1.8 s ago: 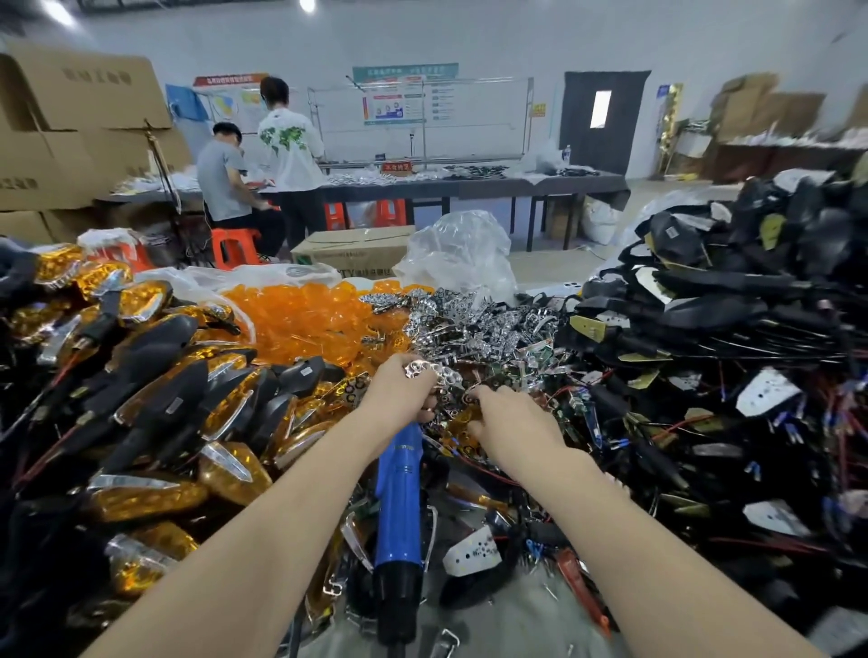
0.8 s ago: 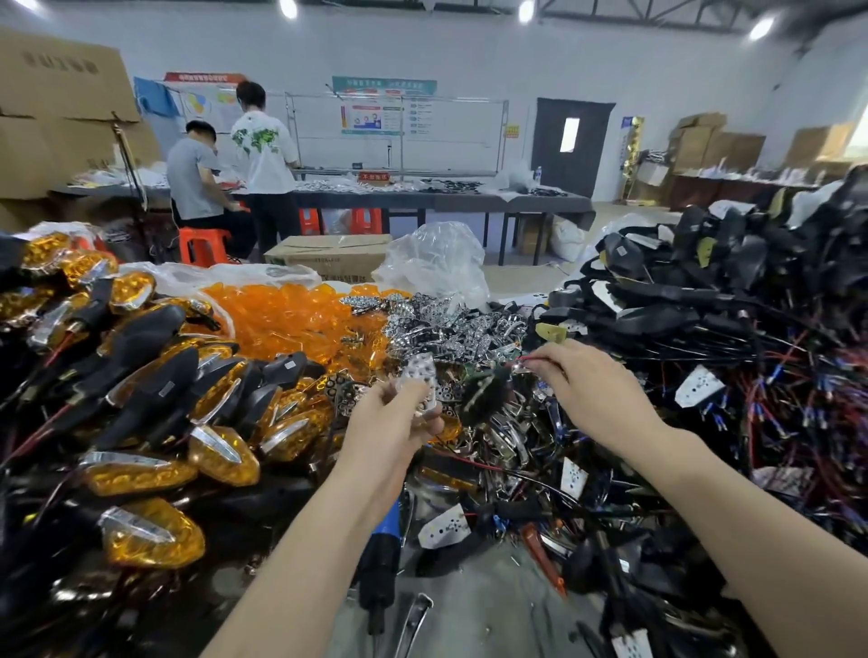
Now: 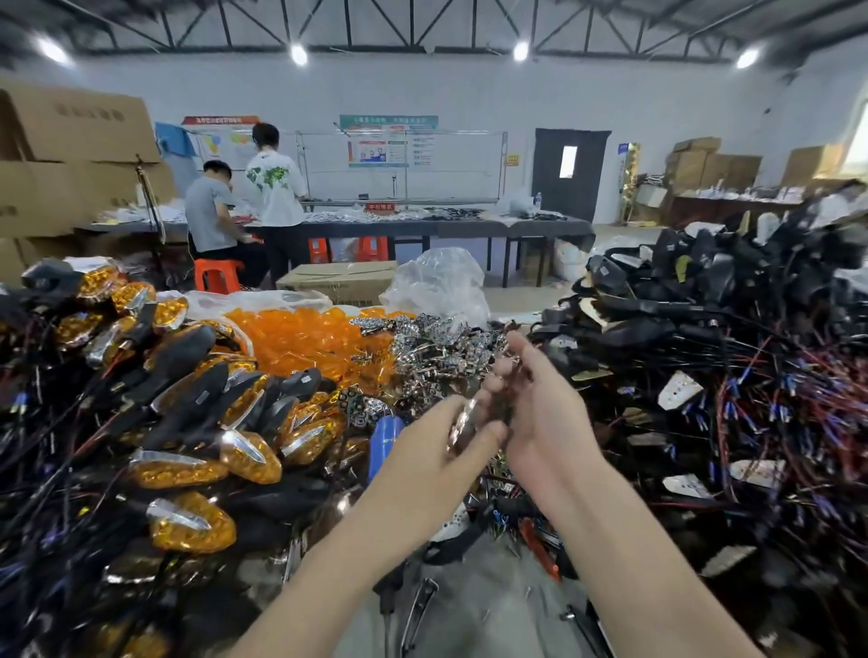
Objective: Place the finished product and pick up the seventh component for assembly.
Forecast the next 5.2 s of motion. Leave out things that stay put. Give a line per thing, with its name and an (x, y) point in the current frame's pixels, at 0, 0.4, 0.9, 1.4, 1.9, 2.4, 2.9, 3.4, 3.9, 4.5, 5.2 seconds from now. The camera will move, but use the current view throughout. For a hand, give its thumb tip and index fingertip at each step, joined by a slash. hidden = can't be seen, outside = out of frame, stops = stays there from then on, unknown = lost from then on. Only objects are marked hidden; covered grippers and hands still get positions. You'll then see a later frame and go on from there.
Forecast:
chrome reflector insert: (462, 425) (401, 469) (382, 467) (440, 470) (437, 479) (467, 509) (442, 498) (394, 500) (381, 518) (368, 521) (397, 508)
black lamp base with wired LED board: (499, 393) (532, 429) (517, 443) (497, 452) (495, 470) (496, 465) (514, 463) (545, 453) (551, 453) (528, 459) (506, 465)
left hand: (504, 421)/(491, 432) (416, 495)/(418, 489) (393, 462)/(404, 446) (474, 478)/(471, 458) (474, 479)/(471, 478) (490, 493)/(497, 483) (477, 502)/(475, 475) (443, 514)/(424, 495) (391, 542)/(390, 518) (374, 539)/(378, 502) (414, 506)/(427, 487)
right hand: (517, 341)/(496, 332) (526, 411)/(479, 414) (494, 444)/(494, 446) (474, 463)/(474, 450) (484, 450)/(469, 458) (483, 464)/(471, 466) (515, 449)/(502, 440) (550, 439)/(538, 432) (559, 438)/(547, 430) (536, 444)/(521, 435) (515, 448)/(495, 441)

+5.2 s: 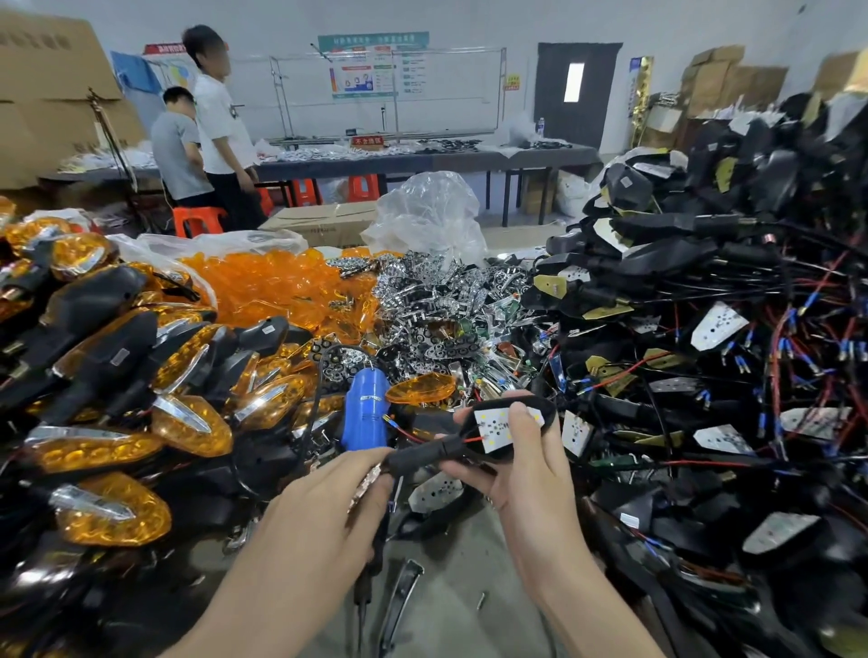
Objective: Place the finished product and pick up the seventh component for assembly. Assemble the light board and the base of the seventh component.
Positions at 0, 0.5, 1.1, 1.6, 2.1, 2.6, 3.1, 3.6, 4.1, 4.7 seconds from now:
chrome reflector insert: (366, 484) (372, 489) (379, 471) (385, 465) (374, 469) (379, 461) (385, 457) (409, 488) (386, 429) (384, 430)
black lamp base with wired LED board: (503, 426) (508, 425) (511, 427) (517, 425) (516, 422) (505, 427) (499, 428) (523, 431) stops
left hand: (388, 481)/(404, 456) (413, 492)/(423, 434) (422, 476)/(421, 436) (425, 475)/(427, 436) (408, 454)/(389, 491) (415, 448)/(393, 487) (423, 440)/(393, 492) (452, 461)/(442, 502) (388, 386)/(410, 380) (384, 389)/(413, 386)
right hand: (514, 405)/(490, 396) (514, 401)/(487, 394) (518, 402)/(492, 391) (523, 400)/(499, 391) (524, 398)/(498, 392) (519, 403)/(489, 394) (512, 402)/(481, 397) (530, 394)/(505, 412) (530, 396)/(508, 404) (528, 394)/(505, 404)

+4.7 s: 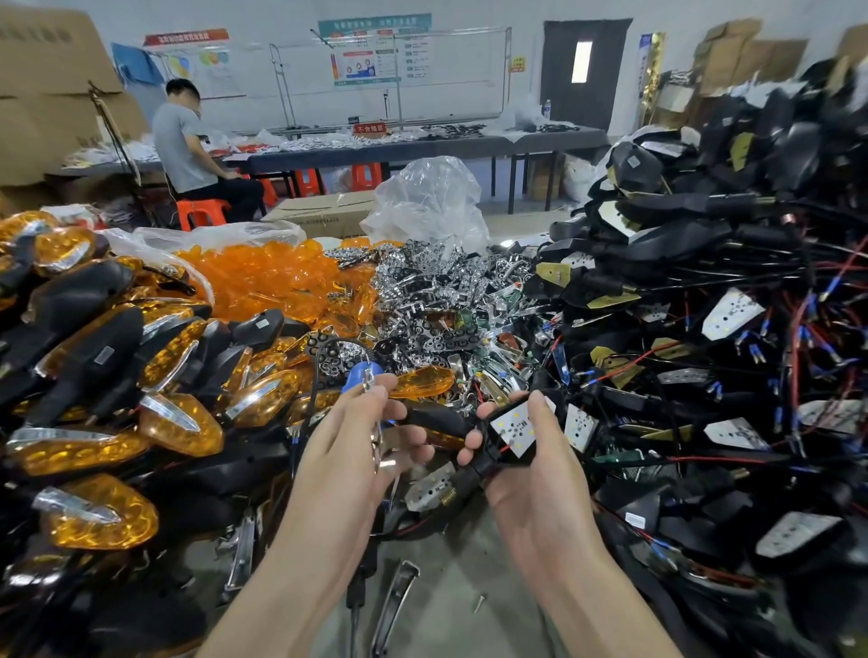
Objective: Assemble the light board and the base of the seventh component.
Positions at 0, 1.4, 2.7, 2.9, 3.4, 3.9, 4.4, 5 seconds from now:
chrome reflector insert: (376, 427) (476, 428) (516, 408) (515, 410) (531, 421) (547, 420) (554, 416) (550, 414)
black lamp base with wired LED board: (517, 430) (515, 421) (520, 417) (518, 421) (521, 435) (531, 436) (539, 429) (538, 426)
left hand: (376, 385)/(406, 381) (510, 460)/(497, 395) (521, 424)/(521, 370) (523, 421)/(514, 372) (495, 459)/(495, 409) (476, 484)/(471, 458) (462, 497)/(466, 502) (460, 493)/(467, 497)
right hand: (528, 388)/(504, 399) (508, 394)/(500, 390) (528, 395)/(495, 410) (527, 395)/(494, 396) (520, 395)/(515, 380) (539, 390)/(535, 382) (520, 408)/(538, 375) (512, 406)/(534, 372)

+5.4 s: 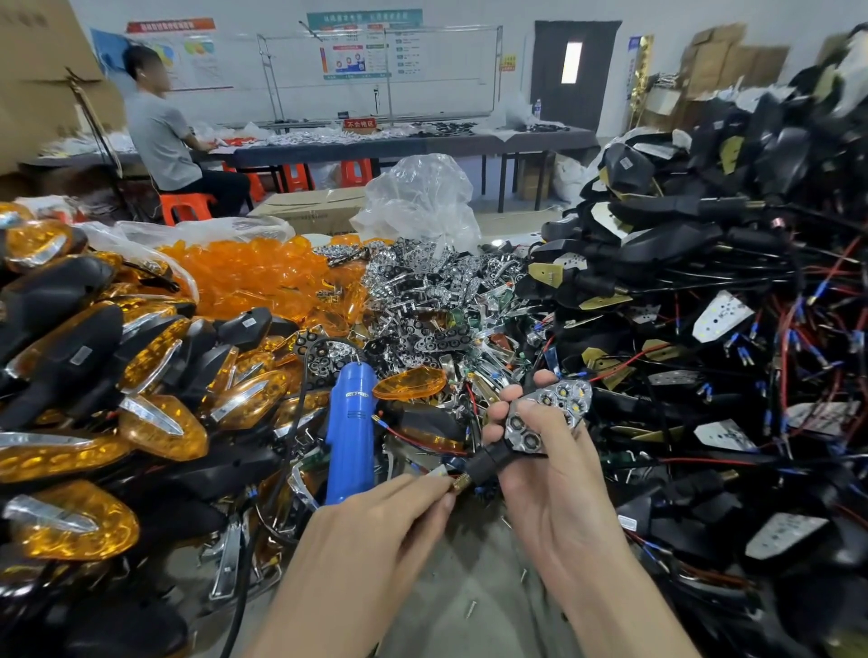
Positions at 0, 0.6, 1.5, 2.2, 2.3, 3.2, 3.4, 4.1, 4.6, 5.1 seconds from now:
chrome reflector insert: (545, 415) (541, 413) (546, 420) (501, 433) (489, 437) (481, 443) (481, 445) (544, 418) (554, 414) (550, 413)
black lamp base with wired LED board: (533, 429) (528, 427) (533, 432) (497, 442) (487, 446) (478, 454) (477, 454) (531, 434) (541, 429) (539, 429)
left hand: (450, 496)/(462, 498) (445, 494)/(459, 493) (441, 510)/(474, 452) (471, 451)/(484, 450) (471, 457)/(489, 445) (457, 457)/(477, 464) (455, 453)/(475, 460) (480, 511)/(476, 482) (480, 508)/(490, 482) (480, 523)/(483, 498)
right hand: (509, 404)/(525, 371) (506, 405)/(520, 372) (511, 421)/(537, 378) (453, 441)/(465, 391) (454, 437)/(452, 404) (447, 441)/(440, 416) (447, 437)/(454, 421) (513, 396)/(528, 376) (520, 396)/(539, 374) (518, 402)/(530, 370)

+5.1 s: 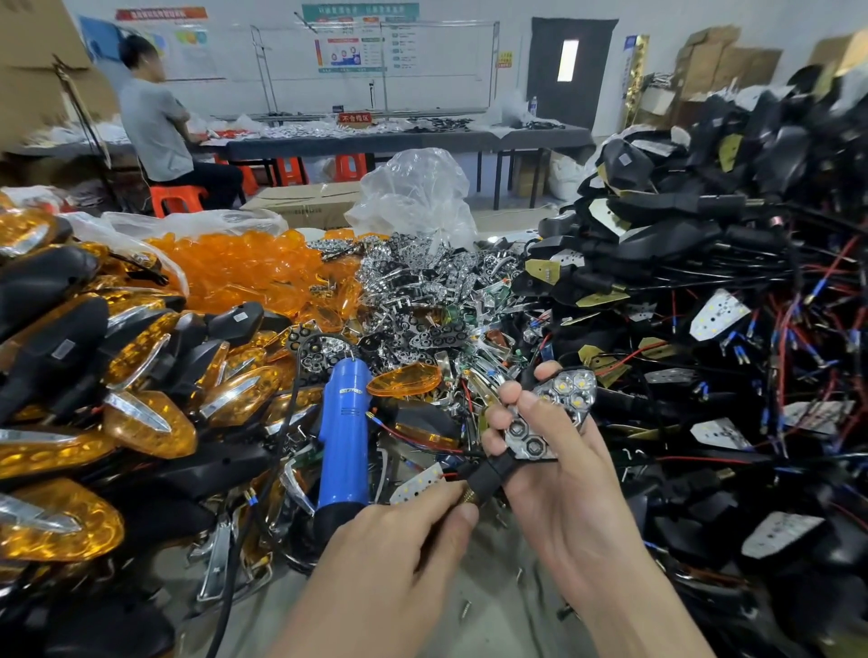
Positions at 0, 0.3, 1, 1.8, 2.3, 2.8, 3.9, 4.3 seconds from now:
chrome reflector insert: (549, 412) (551, 413) (477, 447) (480, 449) (471, 455) (495, 447) (537, 429) (538, 427)
black lamp base with wired LED board: (537, 429) (538, 429) (471, 464) (473, 468) (467, 471) (490, 464) (526, 450) (526, 448)
left hand: (477, 525)/(479, 499) (476, 522)/(480, 497) (467, 460)/(493, 444) (464, 468)/(492, 440) (471, 481)/(478, 437) (490, 494)/(496, 481) (486, 532)/(463, 560) (477, 523)/(469, 541)
right hand: (517, 401)/(528, 368) (517, 400)/(530, 367) (439, 438)/(412, 418) (464, 403)/(448, 413) (454, 422)/(427, 425) (485, 401)/(475, 416) (529, 388)/(518, 390) (531, 380)/(521, 386)

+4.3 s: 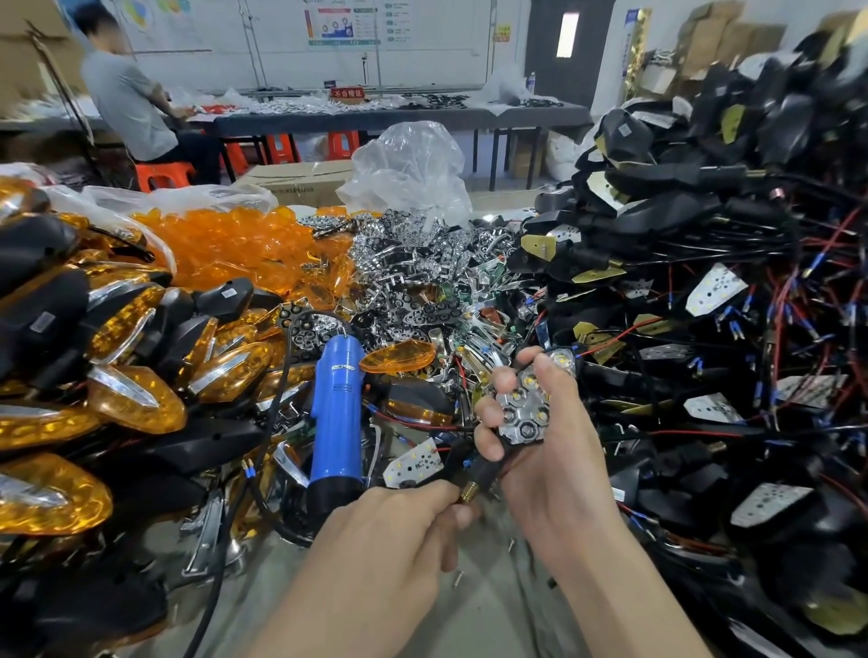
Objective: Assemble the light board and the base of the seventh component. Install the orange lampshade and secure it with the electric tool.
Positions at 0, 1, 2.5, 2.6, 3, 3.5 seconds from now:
chrome reflector insert: (532, 400) (484, 415) (486, 433) (491, 431) (504, 428) (516, 425)
black lamp base with wired LED board: (519, 421) (488, 433) (490, 451) (492, 449) (500, 446) (507, 444)
blue electric screwdriver: (336, 437) (336, 437) (339, 441) (338, 438) (316, 389) (212, 381)
left hand: (469, 495)/(461, 512) (468, 450)/(472, 439) (373, 407)/(350, 386) (365, 422)/(310, 393) (332, 363)/(321, 368) (261, 338)/(251, 321)
right hand: (525, 353)/(514, 359) (506, 365)/(459, 371) (497, 376)/(467, 389) (501, 373)/(474, 389) (502, 372)/(492, 383) (511, 370)/(511, 376)

